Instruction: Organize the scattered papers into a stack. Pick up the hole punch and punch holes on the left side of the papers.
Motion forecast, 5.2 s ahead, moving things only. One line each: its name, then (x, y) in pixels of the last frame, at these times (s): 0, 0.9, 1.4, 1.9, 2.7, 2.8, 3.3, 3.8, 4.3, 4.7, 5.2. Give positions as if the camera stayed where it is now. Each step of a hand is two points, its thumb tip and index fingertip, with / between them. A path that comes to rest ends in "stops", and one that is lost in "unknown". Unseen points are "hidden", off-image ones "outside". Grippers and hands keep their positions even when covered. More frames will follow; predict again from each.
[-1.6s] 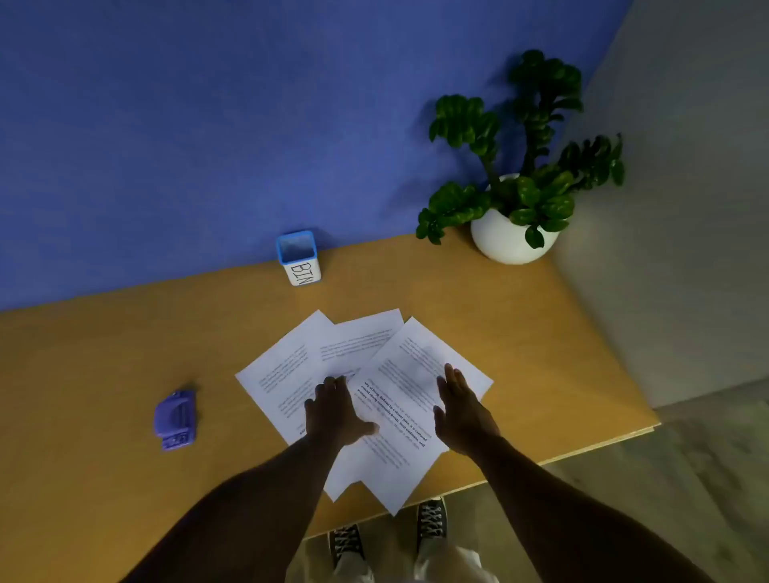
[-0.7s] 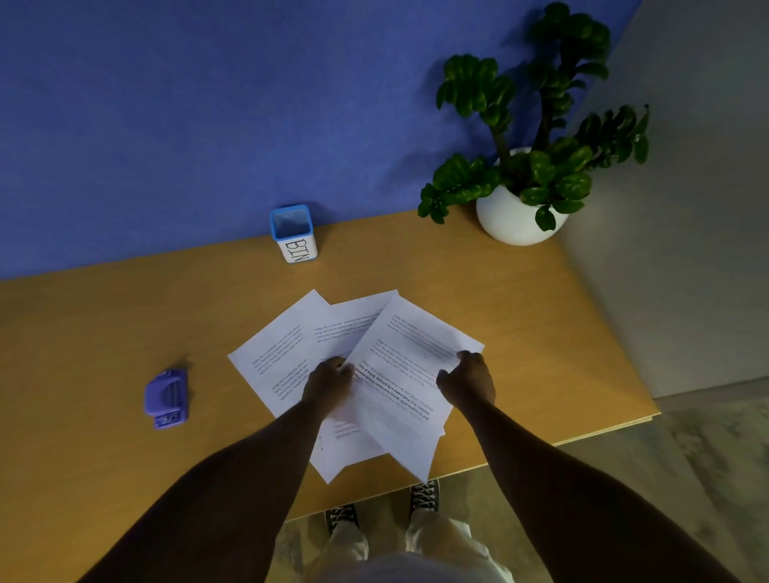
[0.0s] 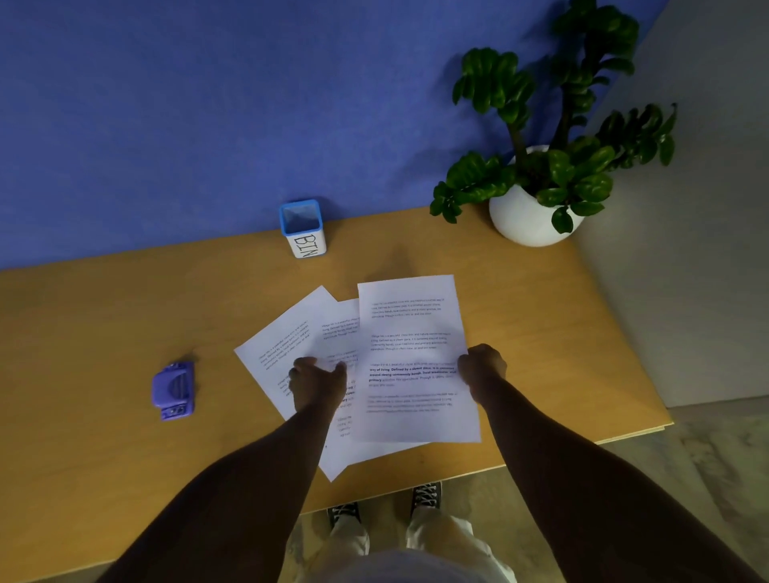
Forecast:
white printed paper sheet: (413, 357) (408, 361) (392, 354) (387, 357) (389, 364) (389, 365) (378, 361) (378, 369) (360, 337) (347, 300) (351, 327)
white printed paper sheet: (346, 367) (344, 353) (324, 343) hidden hidden hidden hidden hidden hidden hidden hidden
left hand: (346, 363)/(316, 363) (342, 359)/(345, 361) (341, 347)/(346, 344) (311, 356)/(320, 370) (320, 379)/(286, 381) (308, 376)/(296, 376) (305, 360)/(317, 350) (342, 361)/(338, 351) (329, 330)/(329, 315) (307, 301)/(305, 290) (318, 328)/(307, 303)
right hand: (468, 363)/(463, 361) (462, 366)/(456, 364) (429, 351)/(440, 344) (432, 353)/(429, 341) (431, 357)/(429, 344) (429, 358)/(428, 345) (425, 361)/(420, 345) (417, 359)/(421, 347) (399, 333)/(404, 316) (395, 309)/(399, 295) (401, 323)/(405, 299)

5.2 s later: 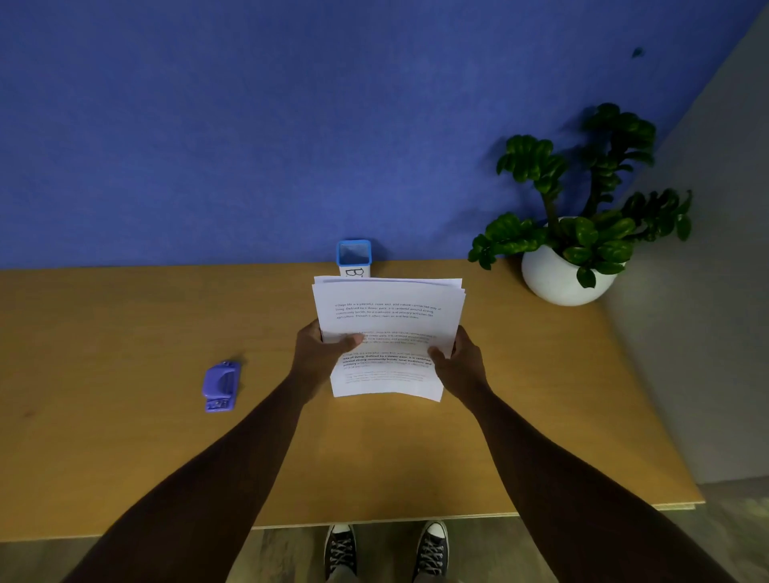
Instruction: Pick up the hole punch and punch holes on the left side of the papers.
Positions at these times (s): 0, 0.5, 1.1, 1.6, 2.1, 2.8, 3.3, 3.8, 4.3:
white printed paper sheet: (388, 344) (391, 346) (388, 327) (387, 339) (414, 299) (391, 291) (393, 305) (399, 347) (394, 346)
left hand: (360, 340)/(354, 318) (349, 326)/(346, 312) (346, 304)/(346, 292) (352, 332)/(353, 325) (338, 324)/(328, 312) (343, 316)/(338, 302) (338, 317)/(335, 302) (350, 340)/(347, 327) (344, 346)/(339, 340)
right hand: (432, 349)/(438, 329) (437, 345)/(441, 331) (434, 339)/(441, 324) (436, 346)/(437, 328) (445, 329)/(448, 311) (436, 329)/(448, 305) (453, 336)/(461, 325) (449, 374)/(459, 352) (453, 369)/(460, 350)

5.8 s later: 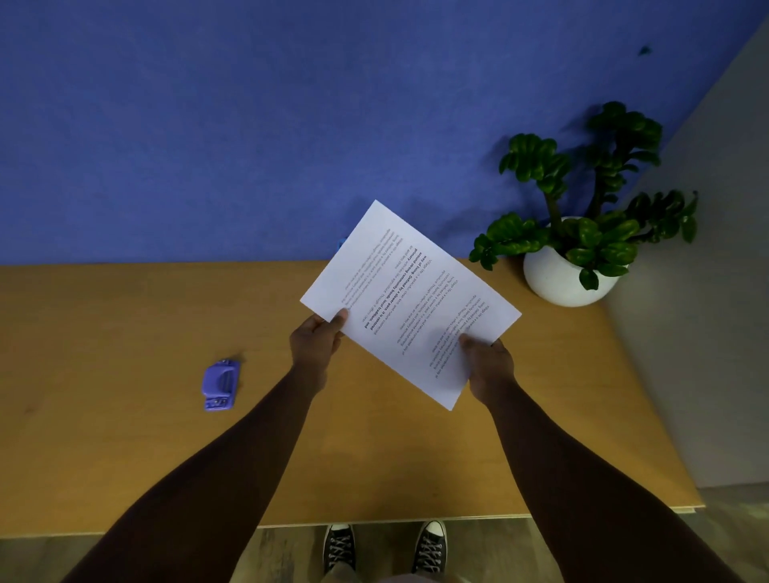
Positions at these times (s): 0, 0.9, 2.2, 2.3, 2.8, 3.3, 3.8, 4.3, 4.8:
white printed paper sheet: (412, 307) (402, 299) (395, 338) (395, 340) (401, 342) (433, 304) (425, 297) (397, 316) (397, 349)
left hand: (346, 313)/(343, 315) (365, 308)/(367, 295) (359, 340)/(357, 331) (360, 349)/(356, 339) (355, 338)/(354, 332) (352, 335)/(348, 334) (357, 329)/(361, 318) (325, 327)/(331, 319) (329, 347)/(335, 343)
right hand: (461, 341)/(465, 327) (444, 338)/(453, 327) (442, 348)/(445, 333) (438, 355)/(441, 340) (446, 342)/(448, 333) (458, 337)/(465, 319) (438, 345)/(446, 324) (469, 340)/(480, 329) (458, 372)/(461, 354)

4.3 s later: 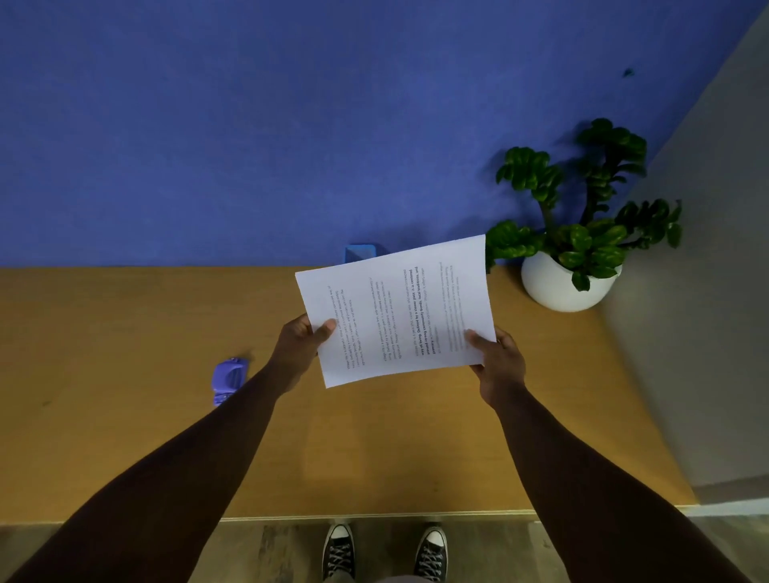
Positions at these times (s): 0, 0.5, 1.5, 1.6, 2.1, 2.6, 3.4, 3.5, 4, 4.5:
white printed paper sheet: (400, 314) (399, 344) (396, 362) (396, 359) (399, 359) (419, 323) (406, 294) (402, 294) (396, 315) (401, 345)
left hand: (332, 323)/(337, 315) (335, 341)/(341, 339) (339, 370)/(337, 362) (338, 367)/(335, 361) (337, 327)/(331, 319) (339, 318)/(332, 310) (368, 305)/(370, 295) (365, 303)/(367, 294) (357, 310)/(358, 302) (363, 333)/(364, 331)
right hand: (467, 337)/(478, 327) (457, 368)/(461, 351) (462, 389)/(464, 374) (460, 382)/(466, 370) (468, 361)/(470, 351) (481, 355)/(480, 344) (444, 356)/(452, 342) (448, 354)/(459, 340) (456, 344)/(460, 340) (443, 349)/(445, 343)

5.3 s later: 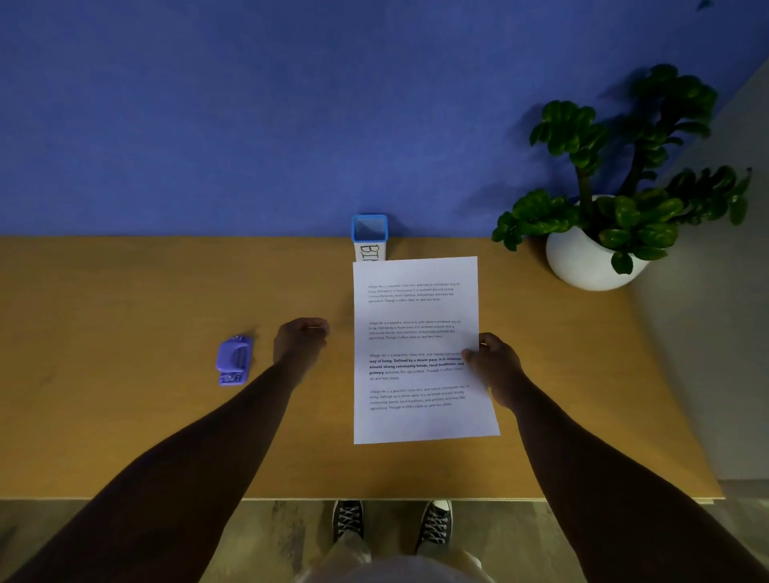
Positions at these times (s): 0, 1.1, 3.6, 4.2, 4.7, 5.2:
white printed paper sheet: (419, 349) (411, 363) (390, 367) (390, 375) stops
purple hole punch: (234, 359) (232, 361) (335, 369) stops
left hand: (324, 328)/(330, 325) (215, 347)/(209, 370) (324, 361)/(321, 364) (323, 364)/(322, 377) unknown
right hand: (466, 351)/(465, 342) (455, 370)/(455, 361) (433, 372)/(430, 361) (430, 372)/(430, 365) (442, 374)/(428, 369) (438, 372)/(441, 364)

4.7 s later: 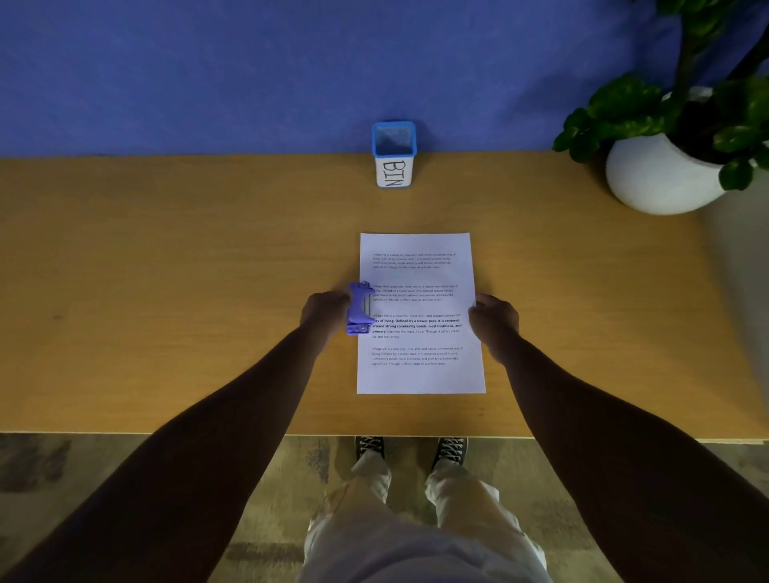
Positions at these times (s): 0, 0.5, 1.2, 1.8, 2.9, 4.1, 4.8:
white printed paper sheet: (419, 311) (419, 310) (418, 307) (418, 307) (419, 311) (437, 316) (446, 307)
right hand: (479, 312)/(463, 305) (474, 309)/(476, 300) (427, 322)/(449, 289) (426, 323)/(448, 290) (448, 318)/(468, 304) (478, 348)/(491, 331) (497, 328)/(503, 336)

